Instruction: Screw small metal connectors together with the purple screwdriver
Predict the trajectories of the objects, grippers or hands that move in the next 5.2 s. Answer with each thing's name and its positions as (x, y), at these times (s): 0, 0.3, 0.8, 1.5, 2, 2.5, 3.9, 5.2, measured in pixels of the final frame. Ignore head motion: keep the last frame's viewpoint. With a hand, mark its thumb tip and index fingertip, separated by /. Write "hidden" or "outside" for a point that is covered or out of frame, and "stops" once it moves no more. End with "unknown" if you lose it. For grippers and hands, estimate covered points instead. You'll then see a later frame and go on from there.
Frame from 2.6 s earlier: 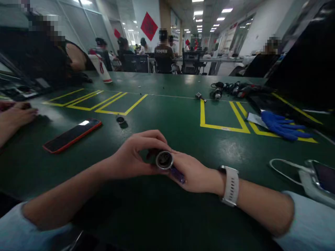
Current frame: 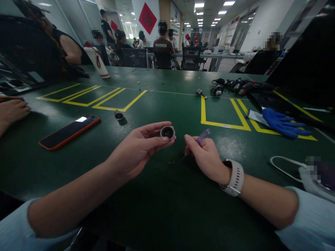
purple screwdriver: (198, 141) (194, 142) (210, 144) (195, 171) (210, 157) (193, 151) (194, 172) (194, 147)
small round metal connector: (167, 133) (166, 138) (166, 138) (166, 143) (165, 142) (165, 142) (166, 147) (165, 141)
left hand: (168, 139)/(173, 124) (168, 144)/(172, 129) (170, 143)/(172, 131) (172, 145)/(173, 135) (169, 144)/(171, 135) (167, 143)/(171, 134) (169, 147)/(174, 140) (166, 142)/(171, 133)
right hand: (185, 136)/(187, 155) (180, 140)/(184, 157) (194, 136)/(187, 144) (177, 161)/(173, 162) (188, 149)/(186, 164) (178, 147)/(182, 163) (175, 165)/(172, 168) (181, 141)/(182, 156)

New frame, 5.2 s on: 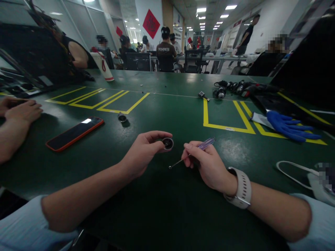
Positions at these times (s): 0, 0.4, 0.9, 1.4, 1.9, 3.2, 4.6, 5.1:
purple screwdriver: (197, 150) (201, 155) (200, 163) (202, 163) (205, 164) (197, 152) (206, 152) (198, 154)
small round metal connector: (167, 144) (170, 145) (169, 147) (169, 146) (142, 117) (112, 114) stops
small round metal connector: (122, 118) (122, 118) (122, 118) (122, 118) (122, 118) (122, 118) (162, 132) (170, 140)
left hand: (169, 145)/(173, 136) (171, 147)/(176, 138) (171, 145)/(178, 140) (172, 148)/(176, 140) (146, 119)/(146, 111) (111, 118)/(117, 111) (162, 137)/(164, 131) (175, 143)/(170, 144)
right hand: (184, 144)/(184, 159) (185, 149)/(180, 157) (182, 157)/(179, 162) (184, 156)/(180, 162) (188, 157)/(182, 164) (183, 146)/(181, 156) (192, 147)/(192, 144) (187, 149)/(183, 152)

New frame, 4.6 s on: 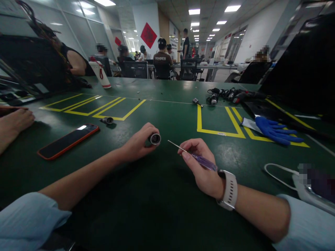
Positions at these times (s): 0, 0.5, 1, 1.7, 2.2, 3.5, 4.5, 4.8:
purple screwdriver: (196, 158) (190, 159) (189, 154) (188, 152) (185, 155) (187, 151) (187, 155) (187, 151)
small round metal connector: (155, 139) (162, 146) (161, 152) (160, 150) (160, 147) (159, 149) stops
left hand: (157, 143)/(158, 137) (170, 149)/(164, 150) (170, 155)/(164, 155) (168, 152)/(162, 153) (167, 150)/(161, 151) (168, 151)/(163, 152) stops
right hand: (184, 153)/(183, 150) (179, 154)/(175, 158) (176, 152)/(175, 156) (177, 150)/(175, 154) (175, 153)/(172, 156) (178, 149)/(176, 152) (175, 154)/(173, 158) (178, 149)/(176, 152)

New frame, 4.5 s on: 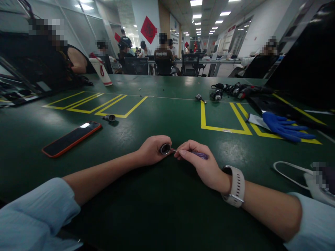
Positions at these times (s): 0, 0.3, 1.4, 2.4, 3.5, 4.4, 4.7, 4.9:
purple screwdriver: (193, 153) (192, 148) (192, 151) (191, 149) (187, 156) (184, 161) stops
small round metal connector: (165, 149) (164, 149) (164, 149) (162, 147) stops
left hand: (172, 151)/(167, 152) (173, 151)/(167, 152) (172, 151)/(166, 152) (172, 150)/(165, 152) (171, 147)/(165, 149) stops
right hand: (180, 151)/(178, 156) (183, 146)/(181, 150) (181, 150)/(178, 153) (182, 147)/(180, 149) (177, 154)/(173, 158) (175, 160)/(170, 159) stops

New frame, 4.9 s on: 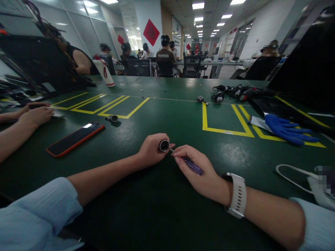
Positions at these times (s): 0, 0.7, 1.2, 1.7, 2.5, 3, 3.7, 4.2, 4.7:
purple screwdriver: (187, 161) (194, 159) (188, 145) (195, 133) (201, 122) (200, 116) (198, 108) (181, 141) (194, 150)
small round metal connector: (164, 146) (164, 144) (177, 141) (231, 119) stops
small round metal connector: (200, 99) (200, 99) (200, 99) (200, 99) (200, 99) (200, 99) (188, 103) (157, 138) (161, 140)
left hand: (173, 146)/(166, 149) (175, 149)/(170, 144) (175, 150)/(182, 130) (178, 153)/(184, 142) (193, 184)/(179, 183) (199, 233)/(190, 222) (200, 188)/(194, 187) (174, 142)/(172, 132) (173, 144)/(168, 142)
right hand: (178, 161)/(172, 160) (180, 159)/(175, 161) (182, 149)/(179, 148) (231, 119)/(233, 117) (197, 122)/(196, 120) unknown

